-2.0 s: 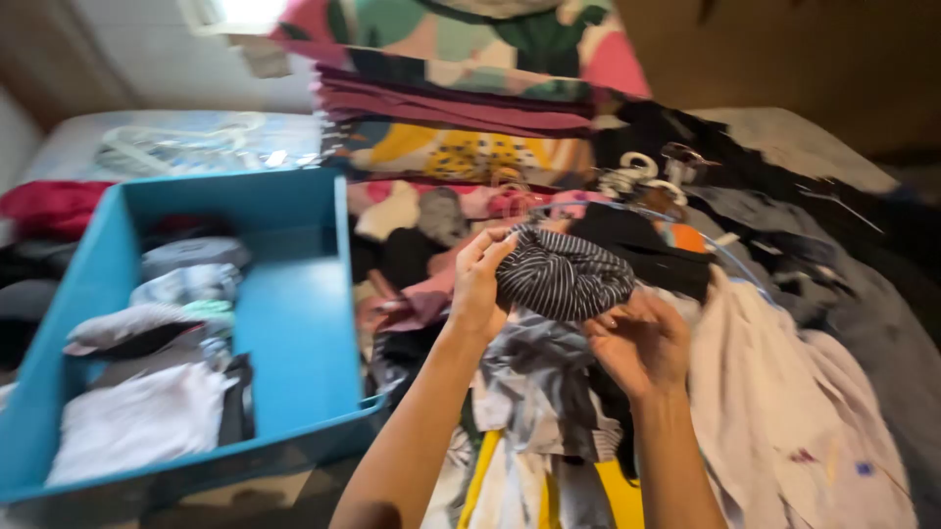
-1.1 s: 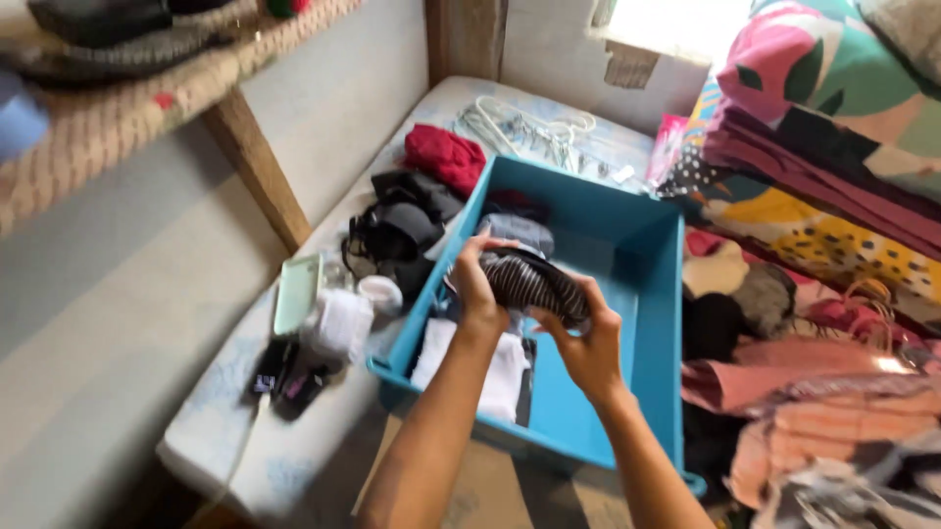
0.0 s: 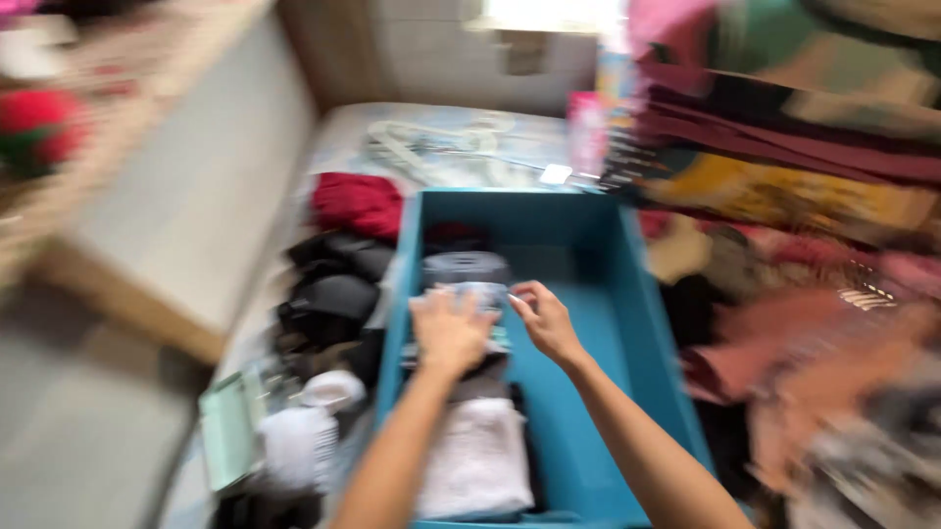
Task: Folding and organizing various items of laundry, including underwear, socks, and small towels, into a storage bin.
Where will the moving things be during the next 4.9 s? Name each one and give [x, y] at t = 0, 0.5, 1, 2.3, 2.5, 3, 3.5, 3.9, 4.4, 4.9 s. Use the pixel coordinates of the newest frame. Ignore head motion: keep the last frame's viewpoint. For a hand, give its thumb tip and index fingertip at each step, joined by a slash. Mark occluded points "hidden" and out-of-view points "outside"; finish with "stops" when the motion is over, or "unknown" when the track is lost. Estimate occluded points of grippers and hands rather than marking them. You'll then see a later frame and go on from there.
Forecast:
dark pinstriped rolled underwear: [461, 316] [473, 338] stops
grey striped boxer briefs: outside outside outside [852, 322] [914, 344] [896, 334] [897, 288] outside outside outside
left hand: [493, 315]/[469, 290] [837, 401]/[841, 372] outside outside outside outside outside outside outside outside/[932, 114]
right hand: [513, 298]/[517, 290] [928, 350]/[935, 345] outside outside outside outside outside outside outside outside

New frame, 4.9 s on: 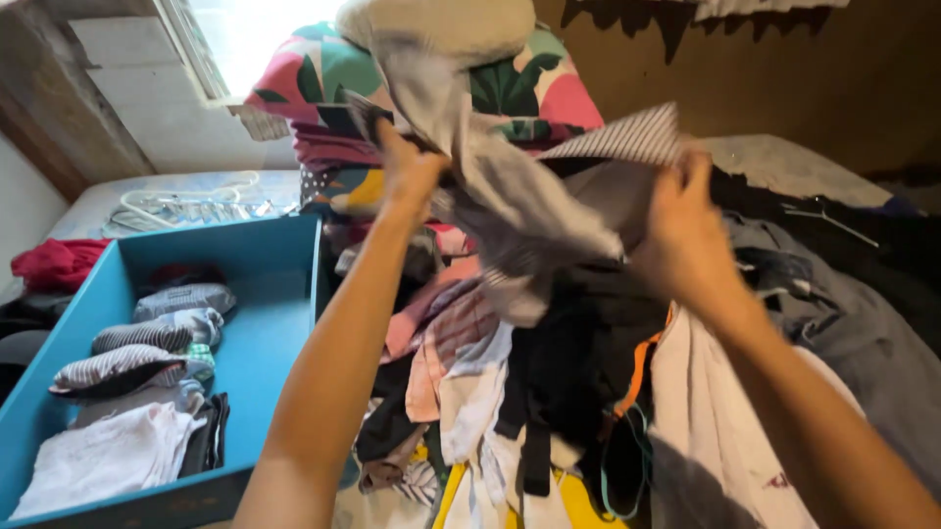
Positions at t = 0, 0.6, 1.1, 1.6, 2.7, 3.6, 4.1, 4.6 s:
grey striped boxer briefs: [515, 191] [544, 209] [528, 262] [497, 212] [499, 272] [509, 279] [518, 330] [534, 330]
left hand: [441, 154]/[378, 122] [468, 234]/[438, 204] [497, 293]/[493, 274] [426, 185]/[354, 167] [351, 145]/[378, 142] [367, 162]/[353, 168] [511, 251]/[508, 224] [544, 256]/[531, 226]
right hand: [636, 255]/[657, 173] [616, 213]/[670, 148] [604, 193]/[593, 186] [575, 258]/[586, 242] [682, 294]/[620, 257] [677, 221]/[668, 225] [647, 176]/[620, 168] [587, 178]/[591, 172]

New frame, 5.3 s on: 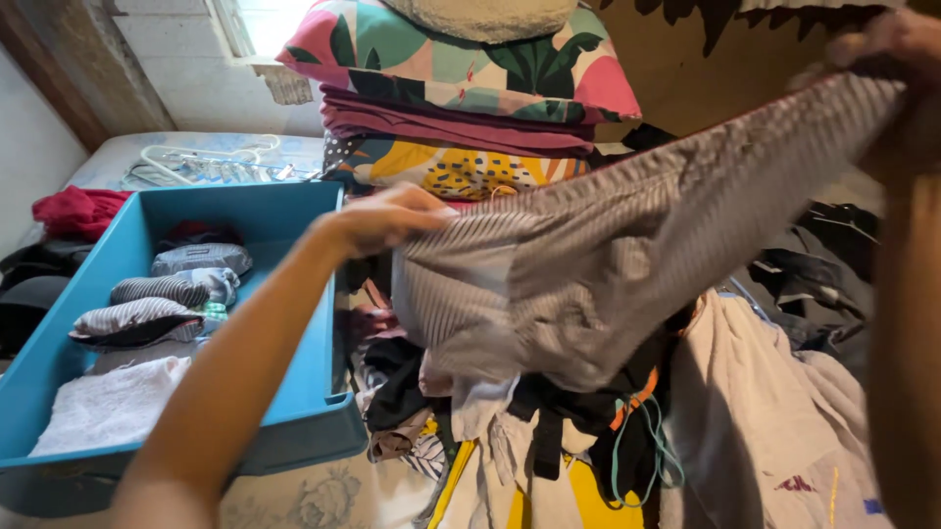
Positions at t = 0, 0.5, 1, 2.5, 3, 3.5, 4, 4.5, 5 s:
grey striped boxer briefs: [603, 264] [643, 203] [661, 358] [612, 397] [616, 425] [611, 433] [603, 452] [611, 449] [635, 400]
left hand: [446, 224]/[449, 235] [443, 109]/[405, 64] [486, 177]/[485, 165] [550, 315]/[559, 279] [545, 354]/[551, 344] [530, 360]/[542, 342] [532, 404]/[538, 369] [529, 409]/[533, 387] [560, 380]/[569, 351]

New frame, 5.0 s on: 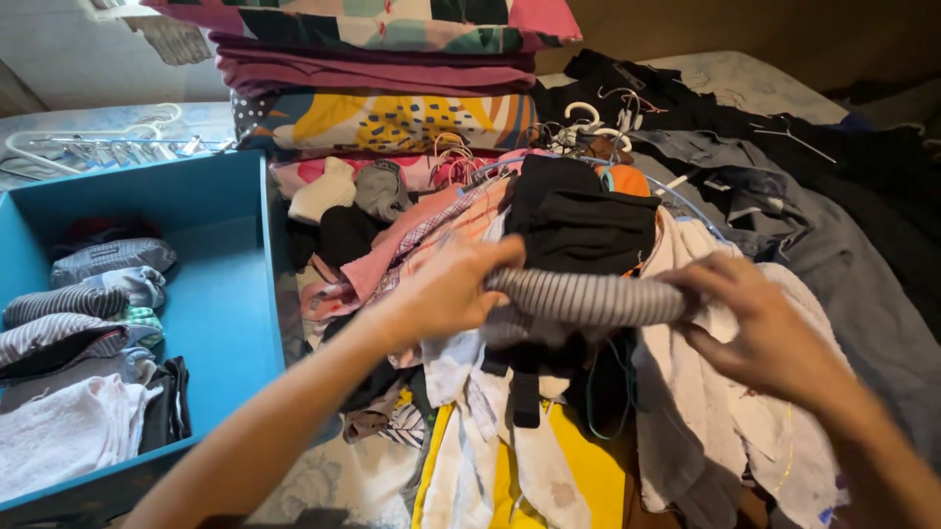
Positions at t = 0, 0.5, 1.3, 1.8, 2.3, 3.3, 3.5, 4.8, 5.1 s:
grey striped boxer briefs: [581, 306] [604, 317] [609, 195] [568, 224] [626, 231] [590, 230] [554, 260] [134, 339] [111, 338]
left hand: [507, 300]/[511, 269] [564, 321]/[612, 195] [537, 251]/[485, 132] [553, 226]/[514, 183] [602, 253]/[583, 199] [557, 239]/[524, 212] [457, 197]/[483, 199] [82, 325]/[86, 317] [62, 352]/[80, 325]
right hand: [677, 330]/[662, 286] [673, 370]/[701, 353] [649, 245]/[675, 238] [574, 272]/[623, 210] [681, 229]/[692, 212] [676, 200]/[642, 193] [647, 212]/[597, 212] [226, 289]/[182, 286] [227, 293]/[211, 292]

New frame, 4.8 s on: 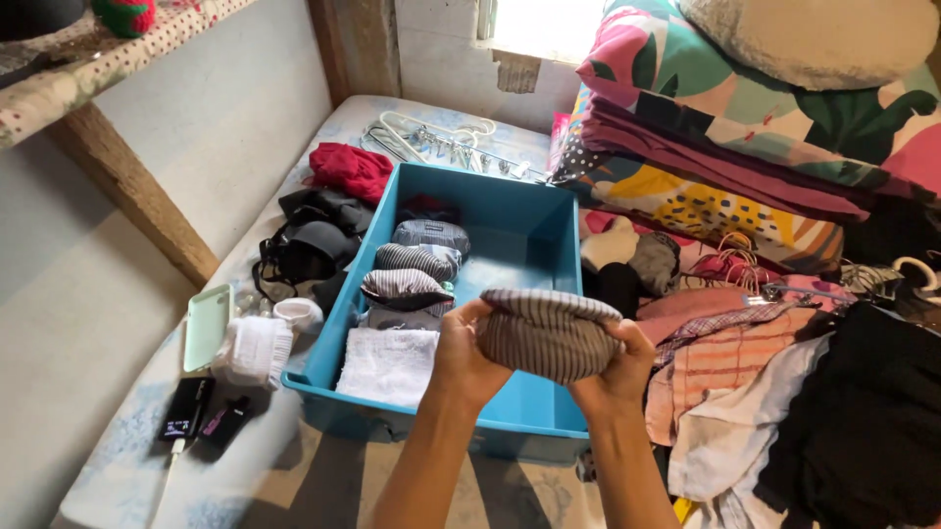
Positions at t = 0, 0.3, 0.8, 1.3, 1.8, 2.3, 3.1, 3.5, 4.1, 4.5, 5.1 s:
grey striped boxer briefs: [547, 335] [512, 321] [501, 323] [517, 333] [499, 335] [472, 333] [445, 257] [435, 217] [423, 231] stops
black shorts: [868, 404] [868, 404] [868, 404] [868, 404] [868, 404] [868, 404] [868, 404] [868, 404] [868, 404] [868, 404] [871, 459]
left hand: [493, 300]/[507, 298] [499, 323]/[511, 305] [450, 275]/[483, 284] [470, 307]/[472, 306] [476, 306]/[487, 307] [449, 312]/[447, 322] [409, 194]/[433, 224] [461, 292]/[434, 253] [450, 267]/[431, 224] [669, 324]/[662, 313] [920, 371]/[921, 366]
right hand: [614, 322]/[580, 304] [569, 312]/[554, 305] [556, 318]/[533, 296] [569, 304]/[556, 301] [560, 319]/[552, 316] [516, 318]/[509, 325] [472, 243]/[451, 241] [453, 227]/[453, 209] [453, 245]/[462, 209] [730, 306]/[757, 290] outside

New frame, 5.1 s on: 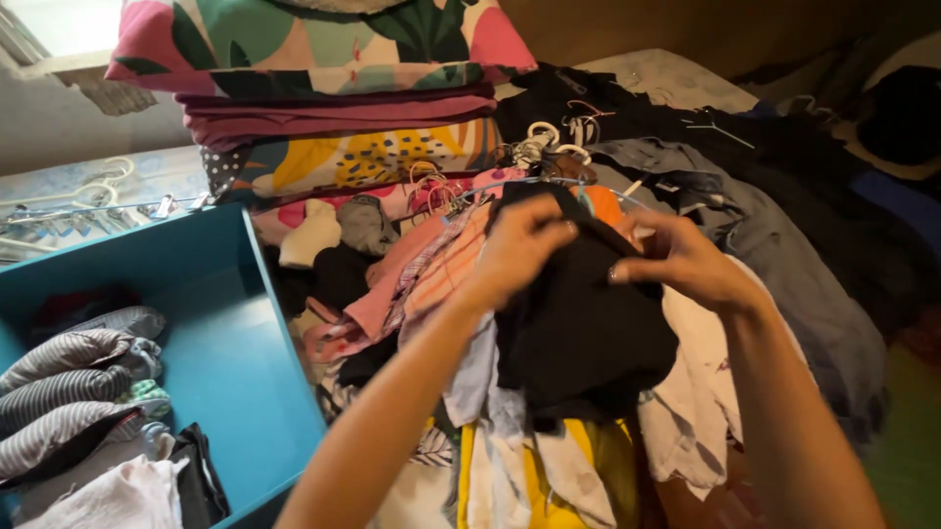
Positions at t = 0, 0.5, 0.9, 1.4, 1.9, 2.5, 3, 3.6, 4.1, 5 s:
black shorts: [585, 316] [611, 273] [724, 301] [737, 278] [673, 274] [698, 283] [700, 244] [602, 322] [596, 328] [605, 337]
left hand: [575, 232]/[576, 226] [554, 218]/[557, 211] [636, 395]/[608, 371] [679, 293]/[671, 243] [581, 235]/[575, 202] [557, 257]/[514, 222] [563, 176]/[556, 137] [490, 234]/[494, 225] [522, 253]/[512, 244] [535, 299]/[537, 265]
right hand: [615, 279]/[612, 259] [730, 216]/[729, 209] [861, 139]/[854, 155] [894, 168]/[907, 182] [832, 212]/[826, 205] [915, 192]/[915, 189] unknown

